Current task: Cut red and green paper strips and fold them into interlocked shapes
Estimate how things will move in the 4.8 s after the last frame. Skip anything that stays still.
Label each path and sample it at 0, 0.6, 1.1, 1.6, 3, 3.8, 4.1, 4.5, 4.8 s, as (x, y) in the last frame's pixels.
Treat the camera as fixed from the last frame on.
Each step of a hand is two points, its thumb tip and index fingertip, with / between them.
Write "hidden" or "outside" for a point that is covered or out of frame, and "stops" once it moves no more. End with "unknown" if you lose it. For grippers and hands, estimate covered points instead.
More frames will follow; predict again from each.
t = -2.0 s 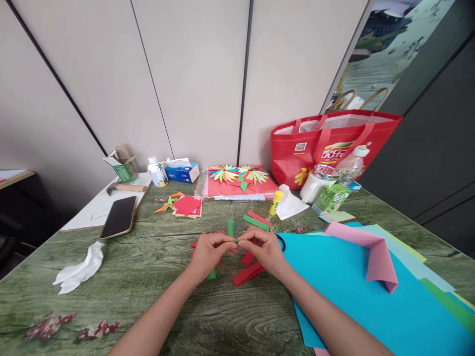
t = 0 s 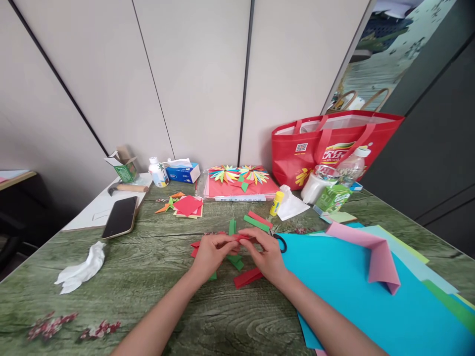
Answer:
red paper strip: (239, 237) (239, 239) (237, 238) (237, 239) (237, 239) (236, 242) (236, 246) (236, 241) (222, 235)
left hand: (239, 244)/(243, 245) (241, 244)/(239, 236) (239, 241)/(236, 237) (237, 241)/(235, 238) (235, 240)/(235, 238) (236, 243)/(236, 248) (238, 247)/(236, 254) (231, 239)/(231, 244) (221, 229)/(221, 235)
right hand: (243, 242)/(238, 237) (243, 238)/(244, 234) (243, 239)/(243, 234) (242, 241)/(244, 235) (242, 241)/(242, 239) (241, 244)/(240, 247) (239, 247)/(239, 252) (240, 247)/(240, 243) (253, 288)/(248, 270)

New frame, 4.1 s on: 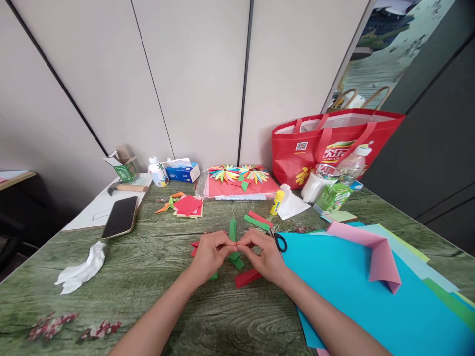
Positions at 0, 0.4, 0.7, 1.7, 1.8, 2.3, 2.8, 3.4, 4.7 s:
red paper strip: (237, 244) (237, 240) (223, 234) hidden hidden hidden (225, 258) stops
red paper strip: (249, 277) (249, 277) (250, 274) (235, 241) (236, 243) (241, 240) (239, 239) (240, 234) (238, 242)
left hand: (239, 245)/(237, 253) (232, 238)/(232, 242) (221, 227)/(221, 234) (236, 237)/(235, 241) (237, 239)/(237, 245) (238, 241)/(237, 254) (237, 237)/(237, 243) (232, 237)/(230, 236) (239, 240)/(238, 247)
right hand: (240, 246)/(240, 251) (241, 246)/(241, 241) (254, 286)/(249, 268) (239, 250)/(236, 247) (236, 257)/(235, 251) (240, 244)/(240, 239) (243, 238)/(242, 231) (245, 234)/(245, 228) (240, 242)/(244, 242)

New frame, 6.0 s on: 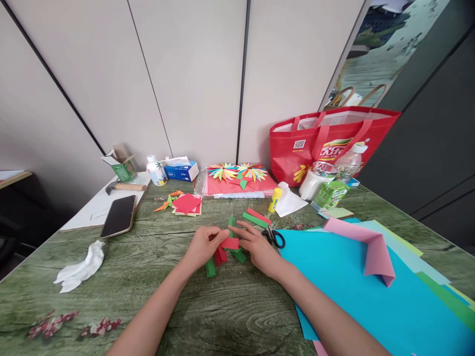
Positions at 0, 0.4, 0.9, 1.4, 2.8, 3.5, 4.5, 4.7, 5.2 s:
red paper strip: (230, 243) (240, 260) stops
green paper strip: (232, 225) (225, 240) (230, 233) (237, 236) (233, 241) (226, 236) stops
red paper strip: (217, 258) (217, 258) (217, 258) (217, 258) (217, 258) (217, 258) (222, 236) (228, 238) (232, 228)
left hand: (229, 233)/(219, 249) (227, 232)/(229, 226) (231, 240)/(236, 245) (236, 238)/(236, 231) (230, 238)/(226, 244) (221, 223)/(224, 228) (220, 225)/(221, 216) (226, 228)/(224, 221) (232, 232)/(237, 235)
right hand: (251, 247)/(233, 250) (249, 236)/(235, 226) (240, 242)/(240, 237) (242, 234)/(242, 233) (239, 239)/(240, 239) (247, 234)/(241, 227) (236, 249)/(233, 242) (235, 249)/(233, 238) (245, 238)/(238, 235)

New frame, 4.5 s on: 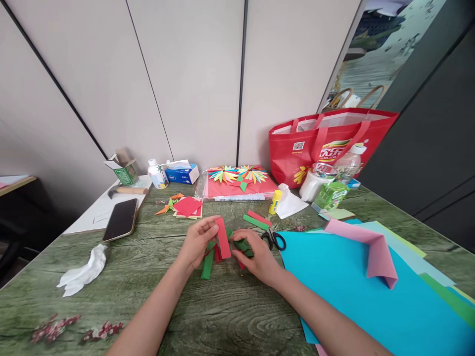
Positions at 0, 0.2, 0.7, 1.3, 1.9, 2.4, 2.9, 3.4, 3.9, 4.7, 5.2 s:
red paper strip: (223, 237) (229, 239) (232, 230) (241, 240) (238, 239) (237, 238) (236, 238) (235, 238) (234, 237) (228, 250) (228, 250)
green paper strip: (208, 265) (208, 265) (208, 265) (208, 265) (208, 265) (208, 265) (208, 265) (208, 265) (208, 265) (217, 228) (233, 230)
left hand: (221, 227)/(222, 218) (226, 229)/(225, 223) (233, 234)/(237, 237) (240, 240)/(242, 253) (238, 239)/(239, 237) (237, 239)/(237, 233) (236, 239)/(235, 236) (236, 241)/(235, 231) (227, 233)/(227, 231) (210, 218)/(209, 216) (223, 227)/(219, 227)
right hand: (237, 251)/(234, 244) (236, 250)/(234, 240) (246, 240)/(239, 237) (240, 243)/(239, 241) (242, 239)/(239, 238) (243, 238)/(241, 231) (242, 239)/(240, 236) (243, 239)/(241, 238) (243, 238)/(243, 237) (237, 246)/(238, 247) (244, 237)/(247, 241)

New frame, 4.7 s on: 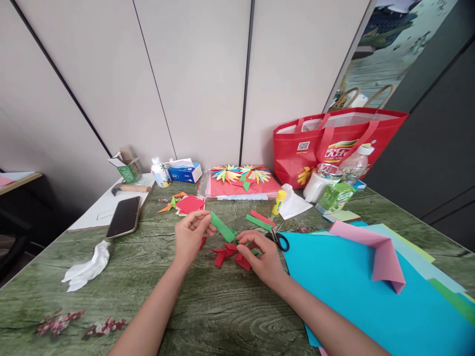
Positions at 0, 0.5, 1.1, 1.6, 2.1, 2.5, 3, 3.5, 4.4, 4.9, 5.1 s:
green paper strip: (222, 226) (237, 229) (247, 234) (243, 237) (246, 231) (236, 233) (233, 236) (241, 243) (237, 242) stops
left hand: (213, 217)/(212, 214) (226, 225)/(222, 225) (146, 207)/(132, 204) (144, 205)/(128, 207) (184, 209)/(181, 214) (237, 232)/(241, 245) (237, 238)/(237, 231) (241, 243)/(244, 242) (239, 249)/(239, 251) (238, 244)/(235, 236) (237, 242)/(236, 238)
right hand: (240, 245)/(241, 246) (247, 236)/(250, 240) (251, 232)/(252, 233) (247, 235)/(247, 238) (250, 232)/(250, 232) (243, 245)/(237, 243) (236, 251)/(232, 253) (241, 244)/(240, 243) (240, 242)/(239, 242) (241, 240)/(238, 237) (241, 240)/(238, 233)

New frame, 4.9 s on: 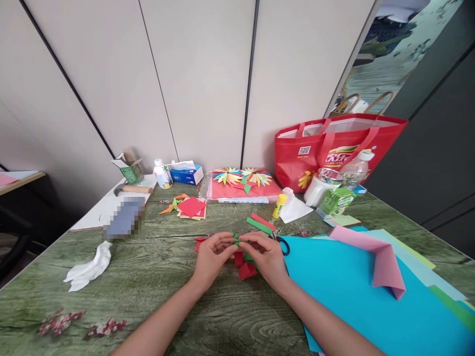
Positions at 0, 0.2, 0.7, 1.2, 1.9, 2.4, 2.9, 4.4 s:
left hand: (239, 248)/(236, 239) (238, 246)/(237, 242) (236, 245)/(234, 240) (236, 246)/(234, 251) (237, 246)/(237, 246) (238, 246)/(239, 248) (237, 250)/(237, 258) (231, 250)/(231, 239)
right hand: (242, 244)/(239, 241) (242, 243)/(239, 237) (242, 244)/(241, 241) (241, 246)/(241, 243) (243, 245)/(244, 244) (243, 246)/(245, 244) (240, 251)/(239, 250) (246, 256)/(242, 229)

